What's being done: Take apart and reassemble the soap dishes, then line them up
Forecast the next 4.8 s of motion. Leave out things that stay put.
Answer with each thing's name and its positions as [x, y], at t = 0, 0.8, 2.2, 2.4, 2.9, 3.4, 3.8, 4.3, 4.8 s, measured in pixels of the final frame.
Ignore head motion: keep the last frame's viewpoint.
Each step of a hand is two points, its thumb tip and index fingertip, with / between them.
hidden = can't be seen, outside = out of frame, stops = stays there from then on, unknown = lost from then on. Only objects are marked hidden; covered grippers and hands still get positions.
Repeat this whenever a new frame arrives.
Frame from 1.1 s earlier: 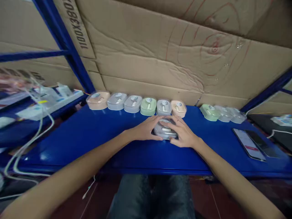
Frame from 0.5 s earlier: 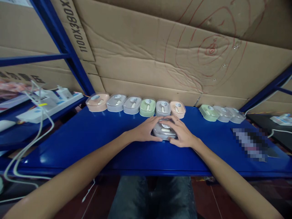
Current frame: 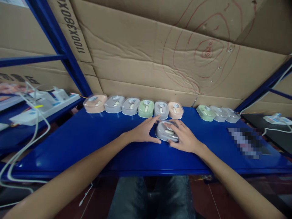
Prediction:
grey soap dish with clear lid: [167, 132] [193, 117] [194, 110] [193, 110] [197, 112] stops
pink soap dish body: [176, 111] [176, 111] [176, 111] [176, 111] [177, 112] [180, 117] [177, 121] [164, 135] [164, 138]
clear lid of pink soap dish: [176, 108] [176, 108] [176, 108] [176, 108] [178, 108] [181, 113] [178, 118] [165, 132] [165, 134]
left hand: [162, 144]/[163, 115] [163, 141]/[164, 119] [163, 141]/[165, 123] [163, 141]/[164, 122] [163, 139]/[164, 121] [163, 137]/[163, 120] [162, 136]/[162, 117] [161, 146]/[164, 119] [162, 151]/[168, 127]
right hand: [168, 141]/[164, 125] [192, 120]/[197, 115] [192, 110]/[199, 105] [190, 110]/[196, 103] [177, 118]/[179, 112] [178, 119]/[181, 112] [176, 126]/[178, 116] [166, 144]/[162, 129] [165, 147]/[161, 128]

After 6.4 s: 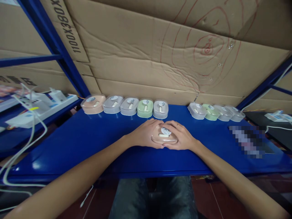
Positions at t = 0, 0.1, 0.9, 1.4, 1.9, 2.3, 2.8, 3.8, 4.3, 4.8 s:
pink soap dish body: [164, 136] [164, 136] [165, 136] [165, 134] [165, 134] [164, 134] [162, 131] [162, 131] [167, 123] [167, 128]
clear lid of pink soap dish: [165, 133] [165, 133] [166, 132] [183, 114] [178, 115] [178, 116] [181, 116] stops
cream tray of pink soap dish: hidden hidden hidden hidden hidden hidden hidden hidden [158, 133] [140, 125]
left hand: [164, 149]/[167, 127] [164, 149]/[167, 127] [163, 150]/[166, 121] [162, 149]/[164, 126] [162, 148]/[164, 126] [162, 147]/[164, 125] [162, 143]/[165, 123] [160, 143]/[162, 120] [156, 143]/[159, 122] [133, 136]/[136, 122]
right hand: [163, 146]/[160, 126] [163, 146]/[160, 126] [164, 145]/[162, 125] [179, 118]/[187, 103] [176, 119]/[180, 110] [175, 119]/[179, 111] [164, 143]/[158, 126] [164, 140]/[159, 129] [170, 131]/[167, 120] [168, 136]/[164, 123]

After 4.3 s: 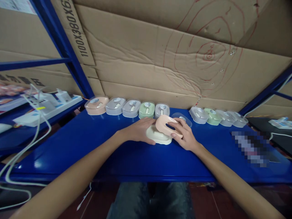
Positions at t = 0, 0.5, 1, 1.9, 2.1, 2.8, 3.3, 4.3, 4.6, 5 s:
pink soap dish body: [168, 127] [168, 131] [167, 132] [167, 132] [167, 132] [169, 128] [167, 130] [164, 135] stops
cream tray of pink soap dish: [158, 136] [141, 127] [141, 127] [141, 127] [141, 127] [142, 128] [161, 140] hidden hidden hidden
left hand: [156, 146]/[160, 125] [133, 138]/[137, 125] [135, 139]/[139, 124] [135, 138]/[137, 123] [133, 137]/[136, 124] [135, 138]/[137, 125] [161, 148]/[166, 124] [161, 148]/[165, 125] [160, 149]/[164, 128] [162, 148]/[165, 129]
right hand: [171, 134]/[168, 123] [169, 139]/[165, 126] [168, 141]/[166, 122] [168, 141]/[165, 123] [168, 141]/[165, 122] [170, 138]/[169, 121] [169, 141]/[167, 125] [165, 144]/[162, 130] [164, 145]/[161, 132] [164, 146]/[160, 133]

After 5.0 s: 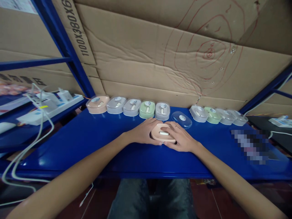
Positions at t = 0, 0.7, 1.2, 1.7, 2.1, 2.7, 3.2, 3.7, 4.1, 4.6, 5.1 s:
pink soap dish body: [163, 133] [164, 134] [164, 134] [165, 134] [165, 134] [165, 135] [172, 129] [183, 118] [183, 118] [185, 114] [184, 112]
clear lid of pink soap dish: [182, 119] [180, 119] [171, 129] [167, 131] [166, 131] [165, 132] [173, 126] [183, 116] [184, 115] [186, 111] [184, 109]
left hand: [162, 146]/[165, 127] [161, 147]/[164, 126] [162, 146]/[162, 119] [162, 147]/[164, 120] [162, 147]/[164, 120] [162, 148]/[166, 122] [163, 147]/[164, 116] [163, 142]/[165, 121] [163, 141]/[166, 121] [162, 133]/[162, 121] [157, 121]/[156, 118]
right hand: [164, 144]/[161, 132] [177, 123]/[179, 114] [171, 138]/[168, 122] [167, 142]/[162, 127] [167, 142]/[162, 127] [166, 144]/[160, 127] [174, 137]/[170, 124] [181, 123]/[185, 113] [184, 124]/[185, 118] [182, 121]/[184, 111] [181, 120]/[183, 108]

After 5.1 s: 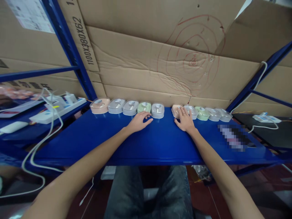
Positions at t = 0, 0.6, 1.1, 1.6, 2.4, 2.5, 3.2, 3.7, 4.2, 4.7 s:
grey soap dish body: [157, 111] [157, 111] [157, 111] [157, 111] [161, 116] [161, 117] [159, 128] [158, 130] [148, 125] [147, 126]
clear lid of grey soap dish: [158, 108] [158, 108] [158, 108] [158, 108] [161, 112] [161, 113] [159, 124] [163, 119] [167, 123] [167, 124]
left hand: [153, 120]/[152, 117] [151, 120]/[150, 118] [149, 119]/[149, 119] [150, 120]/[149, 119] [152, 121]/[153, 118] [152, 121]/[154, 118] [157, 138]/[158, 118] [156, 140]/[155, 114] [146, 134]/[149, 121] [144, 136]/[148, 120]
right hand: [175, 119]/[177, 108] [176, 118]/[177, 108] [175, 118]/[176, 109] [171, 119]/[172, 109] [162, 124]/[162, 114] [160, 125]/[161, 113] [159, 136]/[157, 121] [164, 123]/[162, 117] [167, 131]/[164, 119] [168, 133]/[165, 119]

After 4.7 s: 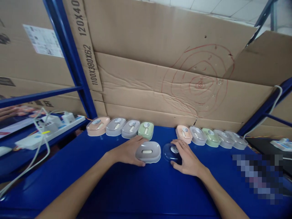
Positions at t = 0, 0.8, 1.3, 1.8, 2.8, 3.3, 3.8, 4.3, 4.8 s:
grey soap dish body: [148, 152] [152, 153] [154, 152] [170, 133] [151, 154] stops
clear lid of grey soap dish: [172, 152] [182, 152] [182, 152] [182, 152] [182, 152] [182, 152] [177, 155] [165, 145] [153, 150]
cream tray of grey soap dish: hidden hidden [156, 163] [152, 156] hidden hidden hidden hidden hidden
left hand: [145, 166]/[150, 144] [150, 167]/[154, 141] [150, 170]/[152, 136] [147, 171]/[150, 149] [147, 172]/[152, 139] [150, 170]/[153, 144] [149, 168]/[152, 142] [153, 169]/[154, 138] [153, 169]/[154, 138]
right hand: [173, 162]/[170, 144] [153, 166]/[149, 151] [156, 157]/[152, 145] [177, 133]/[167, 131] [151, 167]/[149, 148] [150, 169]/[147, 150] [178, 166]/[172, 145] [160, 154]/[163, 134] [149, 160]/[150, 143]

